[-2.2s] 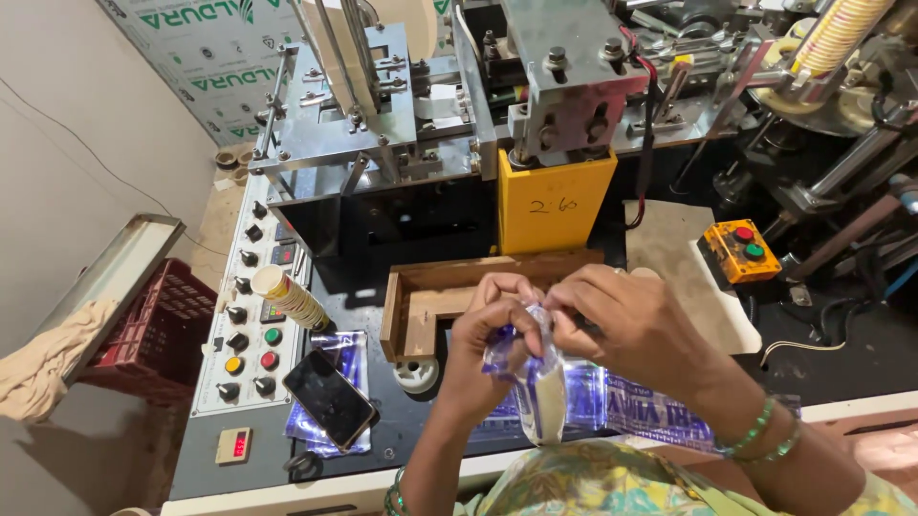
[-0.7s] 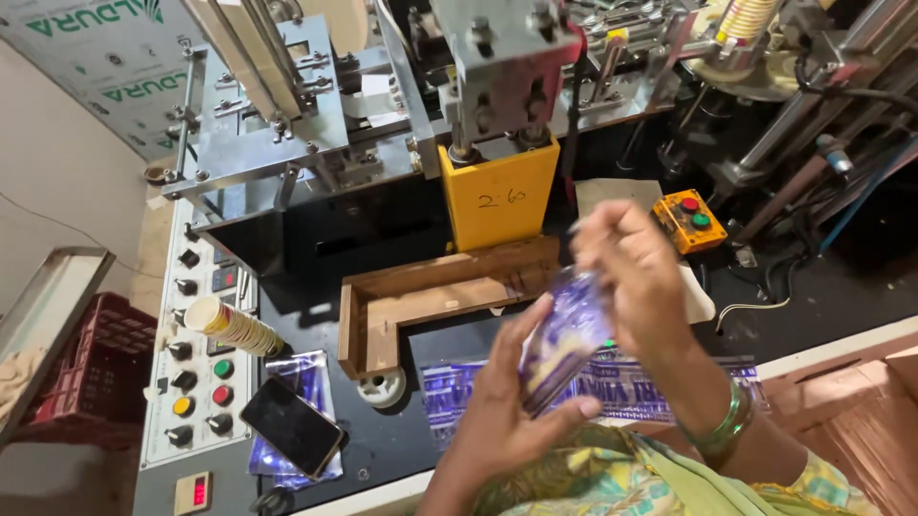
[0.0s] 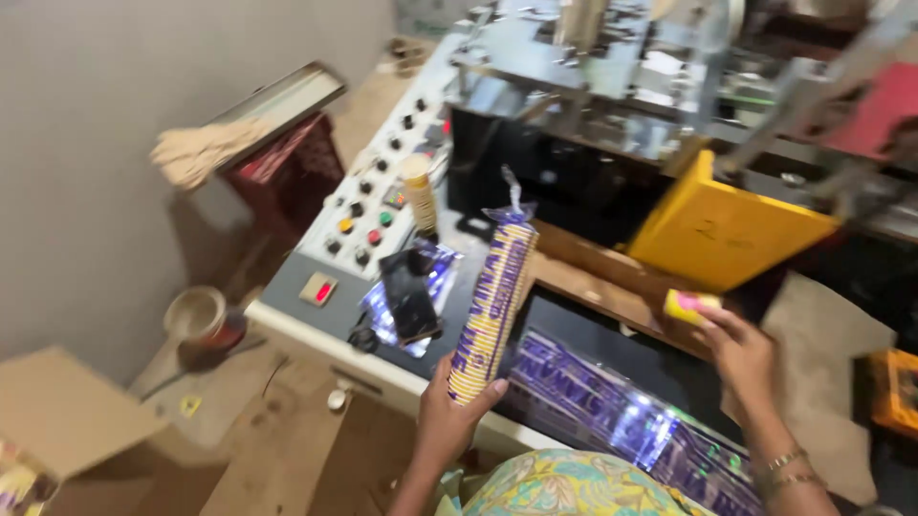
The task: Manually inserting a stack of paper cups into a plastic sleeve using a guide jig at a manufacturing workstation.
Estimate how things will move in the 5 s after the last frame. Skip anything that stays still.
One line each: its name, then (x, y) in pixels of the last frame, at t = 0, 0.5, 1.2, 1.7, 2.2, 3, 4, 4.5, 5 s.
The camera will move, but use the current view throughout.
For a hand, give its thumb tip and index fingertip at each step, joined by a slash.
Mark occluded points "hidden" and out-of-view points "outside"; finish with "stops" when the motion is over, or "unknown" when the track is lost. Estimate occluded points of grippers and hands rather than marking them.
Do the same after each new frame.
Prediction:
filled purple sleeve of paper cups: (492, 308) (379, 382) outside hidden hidden hidden hidden hidden hidden
short stack of yellow cups: (691, 307) (532, 229) (495, 208) stops
empty purple plastic sleeve: (631, 423) (631, 423) (631, 423) (599, 393) (614, 400) (635, 353) (596, 302) (596, 284) (591, 281)
left hand: (501, 383)/(473, 358) (423, 407)/(409, 410) (183, 352)/(174, 342) (562, 377)/(566, 350) (541, 379)/(542, 348) (586, 344)/(637, 312) (579, 317)/(570, 314) (587, 305)/(567, 314) (599, 300)/(572, 309)
right hand: (701, 325)/(698, 312) (574, 228)/(571, 227) (693, 380)/(700, 352) (630, 418)/(639, 407) (679, 466)/(695, 456) (649, 402)/(655, 396) (602, 304)/(601, 297) (612, 278)/(621, 269) (605, 300)/(608, 300)

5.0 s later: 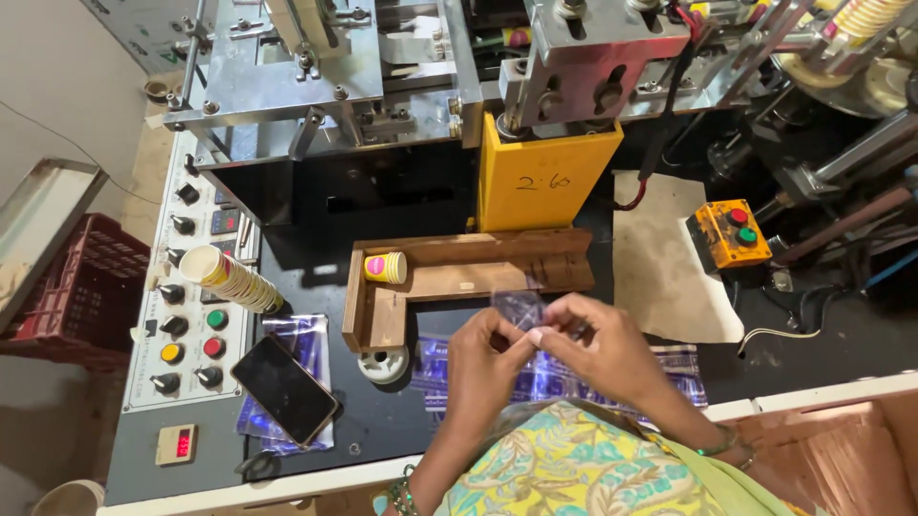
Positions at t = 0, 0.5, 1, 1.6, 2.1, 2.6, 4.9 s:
empty purple plastic sleeve: (525, 344) (536, 311) (534, 340) (505, 347) (522, 346) (533, 344) (519, 378)
left hand: (540, 332)/(516, 351) (525, 328)/(532, 296) (535, 314)/(533, 320) (538, 341)/(525, 322) (508, 346)/(509, 307) (529, 338)/(535, 290) (463, 330)/(471, 334)
right hand: (546, 328)/(549, 324) (559, 307)/(567, 297) (550, 332)/(554, 335) (533, 351)/(528, 305) (554, 327)/(560, 322) (551, 317)/(553, 309) unknown

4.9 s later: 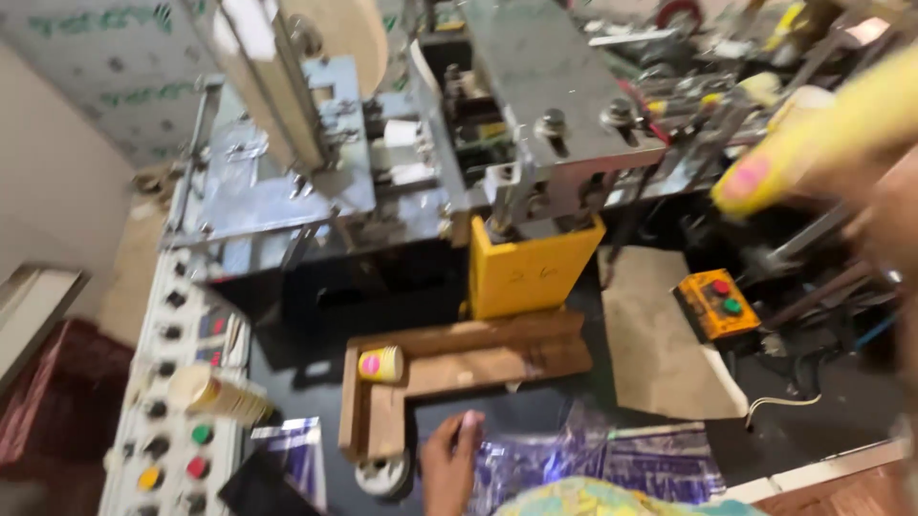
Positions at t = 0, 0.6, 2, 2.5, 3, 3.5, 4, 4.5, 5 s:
empty purple plastic sleeve: (531, 456) (502, 442) (521, 405) (513, 408) (542, 413) (517, 418) (524, 423) stops
left hand: (471, 418)/(479, 421) (466, 406)/(472, 407) (471, 395)/(469, 390) (460, 404)/(459, 401) (497, 388)/(501, 381) (508, 346)/(533, 349) (509, 343)/(537, 349) (511, 347)/(533, 359) (513, 342)/(536, 359)

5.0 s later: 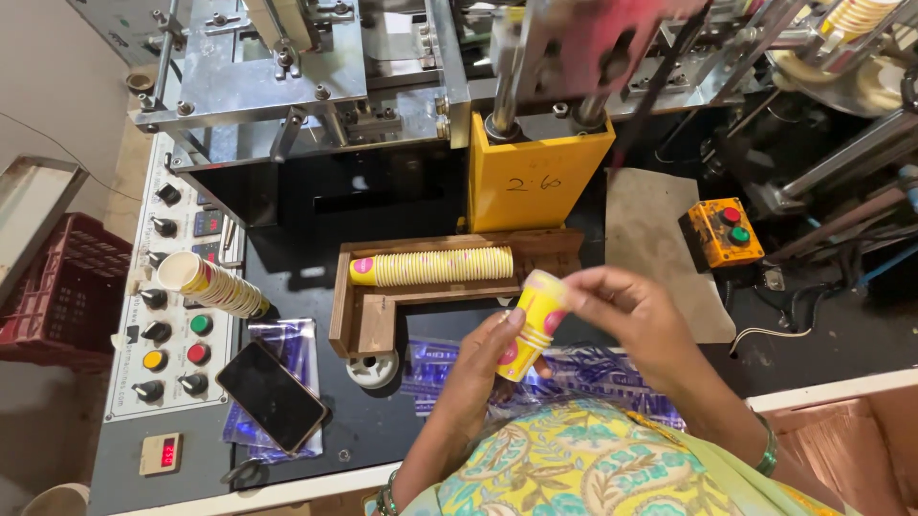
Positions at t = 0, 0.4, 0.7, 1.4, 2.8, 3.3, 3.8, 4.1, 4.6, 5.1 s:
empty purple plastic sleeve: (524, 394) (525, 395) (531, 394) (563, 382) (524, 388) (529, 386) (519, 376) (521, 376) (514, 379) (496, 413)
small stack of yellow cups: (528, 337) (519, 351) (522, 353) (527, 351) (538, 263) hidden hidden hidden hidden hidden
single yellow paper cup: (544, 301) (560, 280) (567, 275) (548, 304) (503, 305) (515, 304) (525, 317) (524, 318) (528, 317) (546, 325)
left hand: (516, 314)/(538, 332) (520, 319)/(540, 329) (524, 322)/(548, 328) (537, 344)/(551, 326) (499, 333)/(500, 302) (516, 343)/(499, 289) (502, 328)/(501, 328) (496, 325)/(497, 327) (498, 328)/(503, 321) (562, 358)/(536, 293)
right hand: (575, 302)/(561, 294) (598, 273)/(580, 264) (612, 265)/(587, 258) (610, 270)/(602, 255) (555, 267)/(559, 248) (540, 292)/(523, 269) (548, 308)/(533, 282) (547, 314)/(532, 283) (550, 309)/(536, 282) (578, 312)/(563, 289)

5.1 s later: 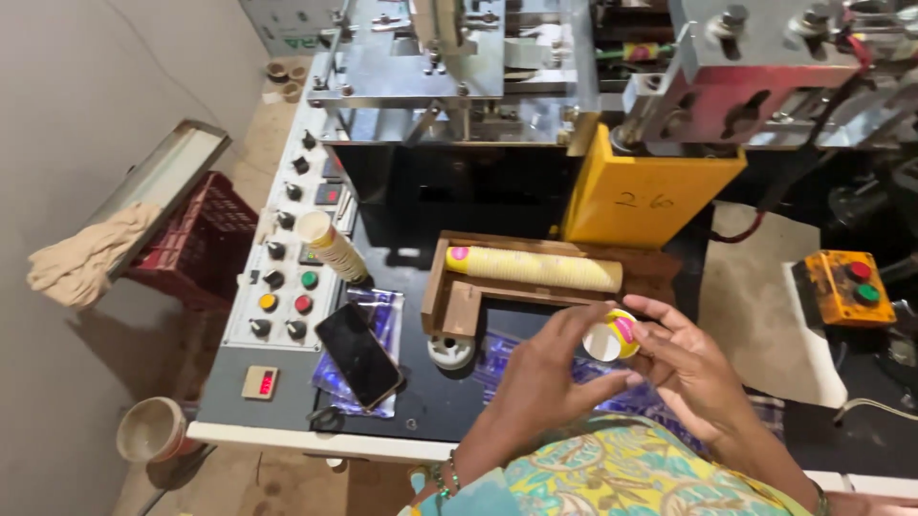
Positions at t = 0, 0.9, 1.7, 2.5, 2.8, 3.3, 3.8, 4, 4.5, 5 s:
empty purple plastic sleeve: (552, 416) (375, 374) (368, 378) (564, 414) (561, 415) (549, 424) (464, 418) (470, 403) (492, 396) (496, 394)
single yellow paper cup: (611, 335) (302, 214) (321, 227) (407, 216) stops
left hand: (625, 369)/(602, 303) (319, 228)/(315, 233) (345, 242)/(310, 234) (554, 353)/(579, 335) (557, 349)/(581, 337) (552, 346)/(581, 338) (589, 332)/(591, 326) (593, 336)/(586, 334) (590, 324)/(597, 312) (597, 338)/(601, 331)
right hand: (641, 328)/(624, 303) (654, 340)/(666, 296) (640, 316)/(639, 298) (620, 289)/(619, 276) (614, 289)/(618, 276) (611, 290)/(609, 278) (609, 286)/(609, 279) (614, 289)/(614, 280) (626, 290)/(636, 267) (620, 283)/(614, 274)

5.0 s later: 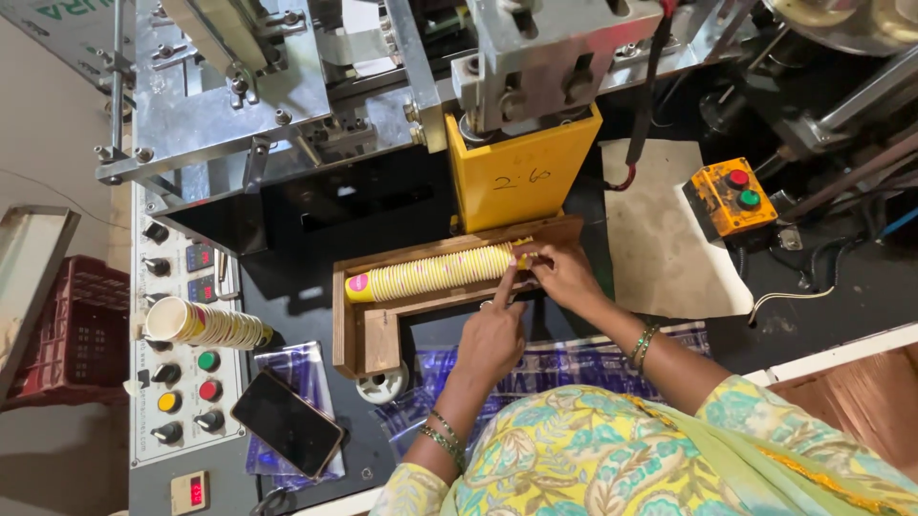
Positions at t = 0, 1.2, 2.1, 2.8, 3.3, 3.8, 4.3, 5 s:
empty purple plastic sleeve: (419, 409) (417, 354) (383, 340) (375, 342) (377, 344) (373, 349) (375, 354) (372, 359)
long stack of yellow cups: (433, 272) (439, 271) (421, 331) (411, 332) (413, 334) (407, 336) stops
left hand: (511, 326)/(514, 317) (355, 299)/(361, 289) (345, 255)/(353, 251) (339, 254)/(349, 250) (339, 252)/(348, 248) (337, 251)/(344, 247) (340, 252)/(349, 249) (342, 256)/(353, 252)
right hand: (527, 260)/(521, 251) (535, 341)/(534, 294) (550, 415)/(520, 392) (534, 416)/(501, 387) (514, 404)/(488, 376) (495, 397)/(472, 370) (483, 388)/(463, 358) (467, 373)/(444, 346)

